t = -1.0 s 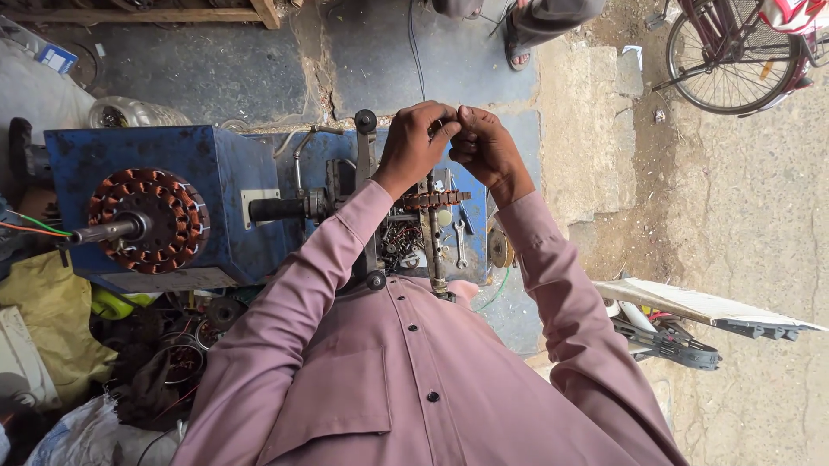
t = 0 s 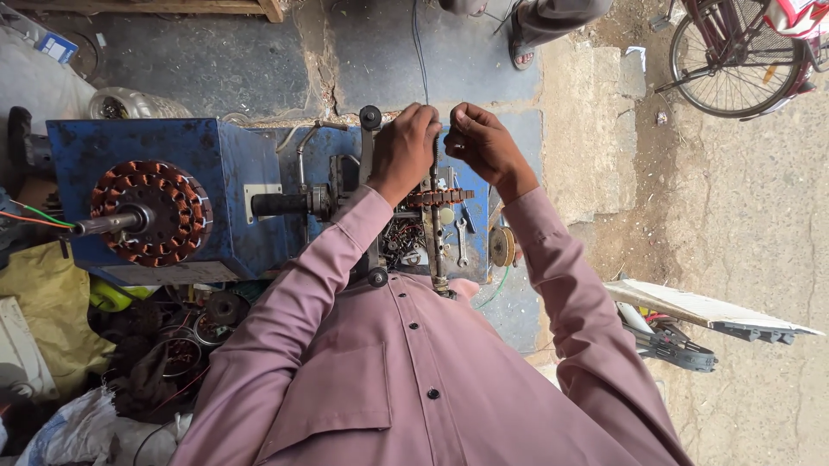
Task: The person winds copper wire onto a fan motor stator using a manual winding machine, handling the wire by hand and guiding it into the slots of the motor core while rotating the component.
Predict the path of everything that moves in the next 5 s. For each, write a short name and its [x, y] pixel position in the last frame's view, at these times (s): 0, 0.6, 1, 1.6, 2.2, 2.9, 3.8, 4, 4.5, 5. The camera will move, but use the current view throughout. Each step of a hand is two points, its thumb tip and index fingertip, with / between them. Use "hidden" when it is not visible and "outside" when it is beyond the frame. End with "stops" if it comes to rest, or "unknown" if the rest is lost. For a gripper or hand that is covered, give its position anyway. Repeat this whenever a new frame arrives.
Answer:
thin copper wire: [446, 123] [452, 145] [448, 152] [457, 164] [456, 161] [455, 159] [453, 161] stops
left hand: [437, 124]/[430, 124] [456, 173]/[450, 171] [453, 178]/[451, 173] [451, 178]/[446, 178] [449, 178]/[446, 178] [450, 183]/[449, 181] [448, 184]/[446, 182] [448, 183]/[444, 183] [448, 184]/[441, 188] [447, 183]/[444, 181]
right hand: [461, 111]/[459, 123] [448, 128]/[451, 137] [440, 138]/[441, 136] [486, 139]/[454, 133] [462, 137]/[440, 142] [479, 127]/[461, 104] [470, 138]/[446, 112] [458, 159]/[433, 149] [454, 163]/[442, 145] [471, 141]/[450, 113]

